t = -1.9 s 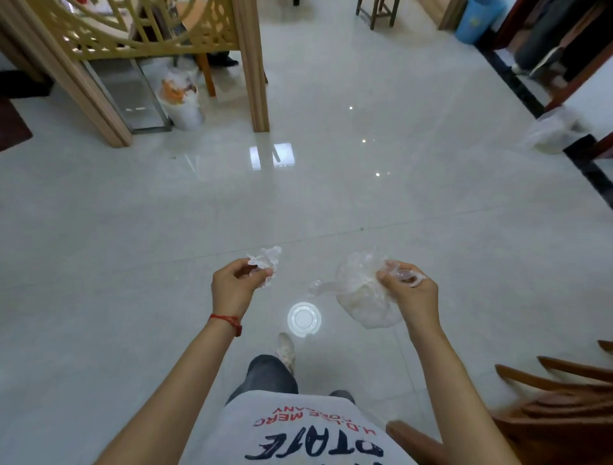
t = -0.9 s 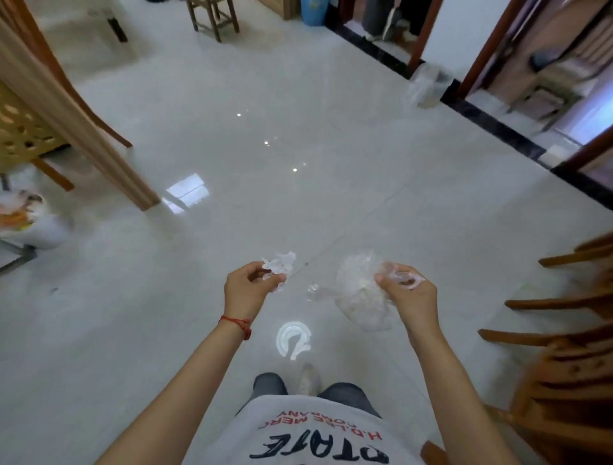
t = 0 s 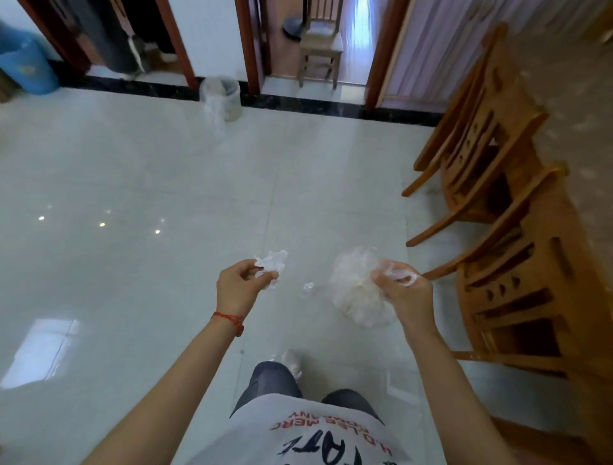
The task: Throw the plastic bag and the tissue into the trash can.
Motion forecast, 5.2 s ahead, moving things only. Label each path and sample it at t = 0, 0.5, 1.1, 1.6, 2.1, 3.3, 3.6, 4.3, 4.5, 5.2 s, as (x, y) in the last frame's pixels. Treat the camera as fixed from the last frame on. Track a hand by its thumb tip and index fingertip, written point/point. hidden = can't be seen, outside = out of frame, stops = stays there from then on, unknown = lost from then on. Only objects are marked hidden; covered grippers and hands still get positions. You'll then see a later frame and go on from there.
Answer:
knotted translucent plastic bag: (363, 287) (372, 212) (391, 101) (389, 38) (398, 11) outside outside outside outside outside
crumpled white tissue: (273, 264) (297, 188) (336, 75) (346, 12) outside outside outside outside outside outside
left hand: (276, 272)/(267, 272) (300, 196)/(293, 195) (338, 79)/(333, 79) (349, 18)/(346, 15) outside outside outside outside outside outside
right hand: (373, 274)/(379, 265) (382, 195)/(389, 190) (400, 79)/(404, 80) (397, 21)/(402, 19) outside outside outside outside outside outside

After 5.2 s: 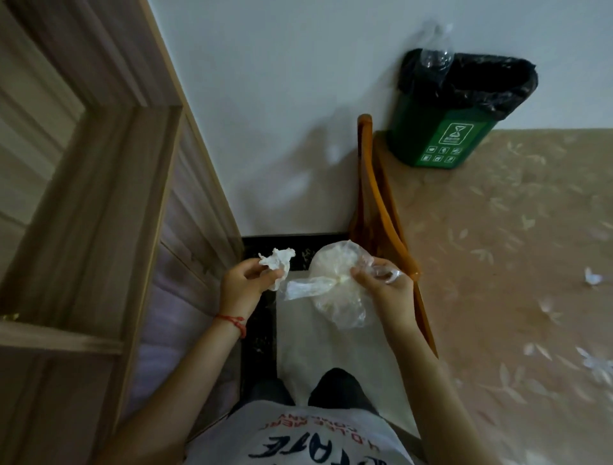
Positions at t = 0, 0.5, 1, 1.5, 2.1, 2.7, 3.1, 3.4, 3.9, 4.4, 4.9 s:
knotted translucent plastic bag: (341, 283) (341, 187) (357, 132) (399, 120) (461, 82) (495, 66) (466, 92) stops
crumpled white tissue: (278, 263) (287, 169) (317, 106) (371, 82) (401, 88) (405, 86) (414, 77) (436, 68) (489, 67) hidden hidden
left hand: (283, 271)/(278, 270) (287, 179)/(287, 167) (314, 115)/(315, 99) (368, 88)/(369, 82) (400, 94)/(401, 87) (403, 94)/(406, 84) (413, 87)/(415, 74) (434, 78)/(436, 66) (486, 71)/(481, 74) (481, 63)/(483, 59) (437, 146)/(449, 135)
right hand: (355, 269)/(358, 265) (352, 165)/(354, 162) (373, 107)/(374, 103) (415, 98)/(417, 97) (479, 66)/(484, 61) (513, 43)/(512, 54) (495, 62)/(510, 69) (455, 109)/(478, 113) (451, 128)/(469, 139) (448, 129)/(465, 140) (442, 168)/(463, 172)

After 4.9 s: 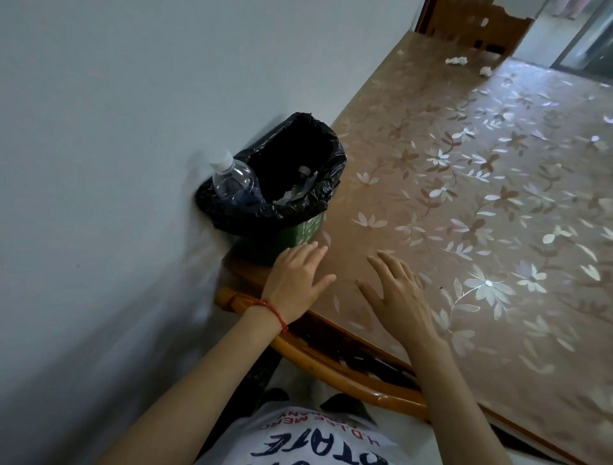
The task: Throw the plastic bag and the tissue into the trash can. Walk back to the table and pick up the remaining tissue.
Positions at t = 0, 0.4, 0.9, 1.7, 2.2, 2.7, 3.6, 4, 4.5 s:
left hand: (335, 270)/(325, 240) (371, 279)/(364, 243) (408, 315)/(398, 289) outside outside outside outside outside outside
right hand: (357, 281)/(369, 260) (411, 303)/(427, 288) (472, 369)/(493, 368) outside outside outside unknown

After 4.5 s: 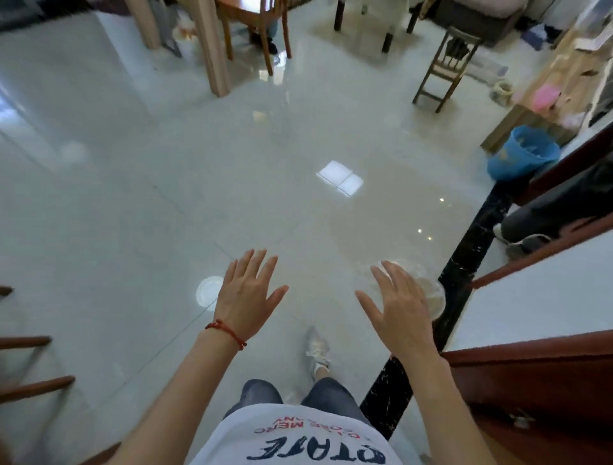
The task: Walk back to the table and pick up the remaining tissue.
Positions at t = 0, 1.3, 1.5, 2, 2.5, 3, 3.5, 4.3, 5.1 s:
left hand: (283, 285)/(268, 269) (94, 133)/(88, 155) (58, 111)/(55, 136) (9, 60)/(10, 88) outside outside outside outside outside
right hand: (360, 291)/(374, 275) (150, 116)/(160, 115) (114, 96)/(125, 95) (56, 40)/(70, 46) outside/(12, 14) outside outside outside outside

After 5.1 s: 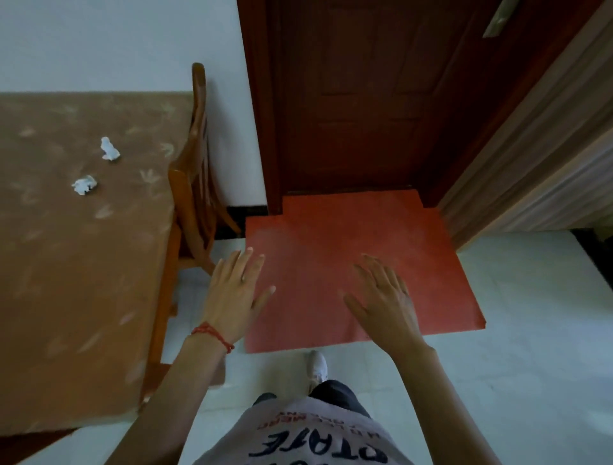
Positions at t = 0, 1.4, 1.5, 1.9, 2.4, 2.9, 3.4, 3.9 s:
left hand: (276, 275)/(256, 269) (212, 74)/(200, 88) (202, 71)/(191, 88) (165, 83)/(156, 112) (126, 126)/(108, 145) (82, 156)/(66, 168) (90, 174)/(75, 185) (92, 177)/(92, 175)
right hand: (343, 289)/(355, 271) (254, 75)/(259, 74) (243, 67)/(244, 67) (196, 63)/(189, 66) (140, 89)/(127, 93) (115, 107)/(105, 109) (107, 106)/(103, 115) (107, 120)/(97, 122)

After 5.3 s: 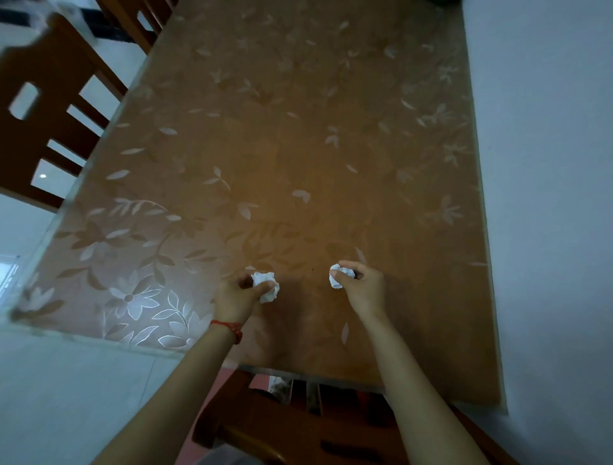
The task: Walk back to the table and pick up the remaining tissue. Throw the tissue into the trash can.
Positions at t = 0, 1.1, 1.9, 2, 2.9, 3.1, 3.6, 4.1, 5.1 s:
round white tissue wad: (265, 286) outside outside outside outside outside outside outside outside
long twisted white tissue: (340, 275) (25, 426) outside outside outside outside outside outside outside
left hand: (273, 282)/(267, 277) outside outside outside outside outside outside outside outside
right hand: (333, 270)/(336, 262) (15, 431)/(18, 411) outside outside outside outside outside outside outside

